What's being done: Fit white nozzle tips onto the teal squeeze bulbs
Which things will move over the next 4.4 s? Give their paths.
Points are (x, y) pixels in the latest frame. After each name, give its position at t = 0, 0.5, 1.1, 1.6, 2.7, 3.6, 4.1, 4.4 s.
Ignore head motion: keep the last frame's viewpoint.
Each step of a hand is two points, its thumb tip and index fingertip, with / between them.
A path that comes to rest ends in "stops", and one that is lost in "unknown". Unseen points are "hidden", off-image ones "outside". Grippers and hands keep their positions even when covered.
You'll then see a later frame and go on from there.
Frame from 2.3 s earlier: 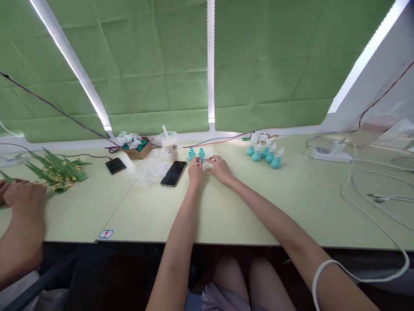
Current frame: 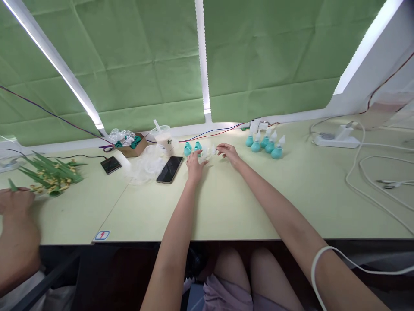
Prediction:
white nozzle tip: (205, 154) (209, 153) (215, 158) (217, 161) (222, 162) stops
left hand: (206, 161)/(203, 152) (211, 153)/(209, 153) (215, 161)/(214, 162) (217, 164)/(216, 164) (222, 165)/(221, 163) stops
right hand: (216, 148)/(217, 148) (213, 152)/(211, 153) (221, 154)/(219, 153) (220, 152)/(219, 151) (223, 159)/(223, 155) (224, 163)/(228, 163) (223, 163)/(224, 162) (224, 161)/(223, 160)

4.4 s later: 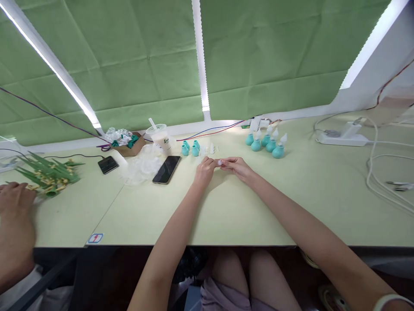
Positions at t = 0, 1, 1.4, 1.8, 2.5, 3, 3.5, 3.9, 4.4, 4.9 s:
white nozzle tip: (219, 162) (222, 165) (219, 160) (218, 160) (218, 160) (219, 161) (218, 162) (221, 158) (225, 155) (242, 153)
left hand: (217, 163)/(219, 163) (220, 167)/(219, 168) (216, 161)/(218, 160) (215, 160)/(218, 160) (214, 162)/(217, 159) (214, 162)/(217, 161) (213, 163)/(216, 163) (214, 159)/(220, 156) (213, 160)/(218, 152) (201, 157)/(195, 148)
right hand: (222, 162)/(221, 161) (223, 166)/(226, 166) (220, 159)/(221, 158) (221, 158)/(220, 158) (221, 158)/(221, 159) (221, 160)/(219, 158) (219, 160)/(218, 158) (223, 154)/(215, 160) (226, 156)/(225, 152) (243, 156)/(239, 152)

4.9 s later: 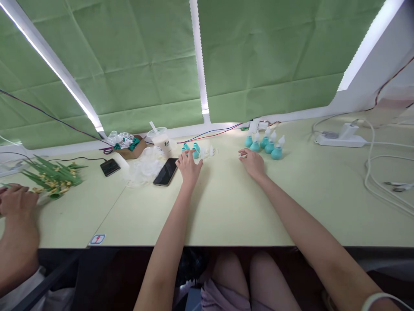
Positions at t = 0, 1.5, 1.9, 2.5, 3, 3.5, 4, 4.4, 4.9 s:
white nozzle tip: (241, 155) (220, 163) (222, 162) (223, 165) (224, 165) (223, 162) (211, 157) (205, 156) (221, 164)
left hand: (200, 159)/(195, 151) (220, 166)/(221, 164) (222, 165)/(224, 164) (222, 167)/(225, 166) (221, 167)/(225, 164) (220, 166)/(221, 161) (197, 156)/(198, 156) (200, 157)/(200, 156) (220, 165)/(220, 164)
right hand: (242, 158)/(238, 153) (222, 163)/(222, 159) (224, 161)/(224, 158) (223, 166)/(224, 163) (223, 168)/(224, 165) (224, 157)/(226, 162) (214, 160)/(211, 159) (211, 153)/(210, 155) (222, 162)/(222, 162)

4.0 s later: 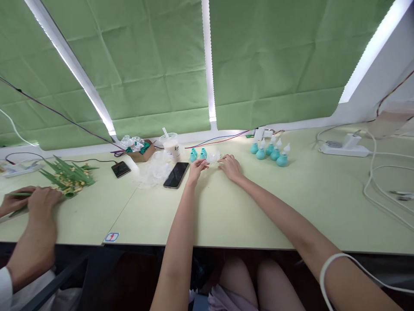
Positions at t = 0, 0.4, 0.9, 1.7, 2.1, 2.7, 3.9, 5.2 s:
teal squeeze bulb: (203, 155) (203, 155) (203, 155) (203, 155) (203, 155) (203, 155) (203, 155) (219, 162)
white nozzle tip: (219, 162) (213, 161) (229, 169) (230, 168) (230, 169) (230, 168) (231, 171) (240, 164)
left hand: (207, 161)/(207, 161) (209, 161)/(209, 161) (229, 169)/(228, 168) (232, 170)/(231, 169) (233, 170)/(230, 168) (232, 169)/(231, 164) (232, 173)/(234, 170) (222, 162)/(221, 155)
right hand: (221, 165)/(218, 164) (219, 158)/(217, 160) (231, 167)/(230, 167) (230, 169)/(230, 169) (232, 169)/(229, 165) (234, 168)/(229, 166) (234, 172)/(230, 171) (238, 165)/(234, 161)

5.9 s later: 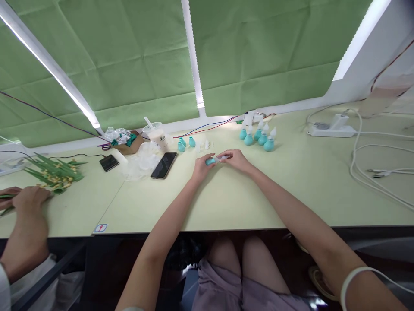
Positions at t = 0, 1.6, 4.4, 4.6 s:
teal squeeze bulb: (210, 162) (213, 158) (251, 143) (250, 140)
right hand: (219, 160)/(217, 157) (221, 154)/(219, 144) (247, 146)/(258, 134) (247, 139)/(259, 127)

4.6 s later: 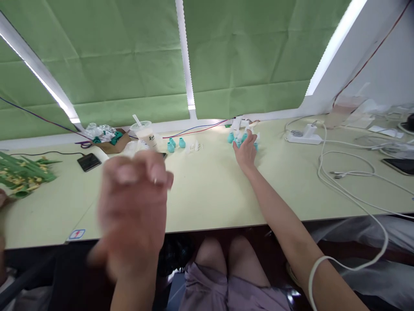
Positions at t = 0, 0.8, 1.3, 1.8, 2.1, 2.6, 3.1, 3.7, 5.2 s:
white nozzle tip: hidden hidden (186, 155) (193, 154) (191, 155) (198, 156) (207, 160) (210, 162) (213, 162)
right hand: (235, 142)/(246, 131) (205, 158)/(203, 153) (196, 147)/(196, 149) (196, 153)/(196, 154) (203, 149)/(203, 147) (200, 151)/(201, 150) (211, 159)/(211, 159) (210, 161)/(212, 162) (213, 162)/(214, 161)

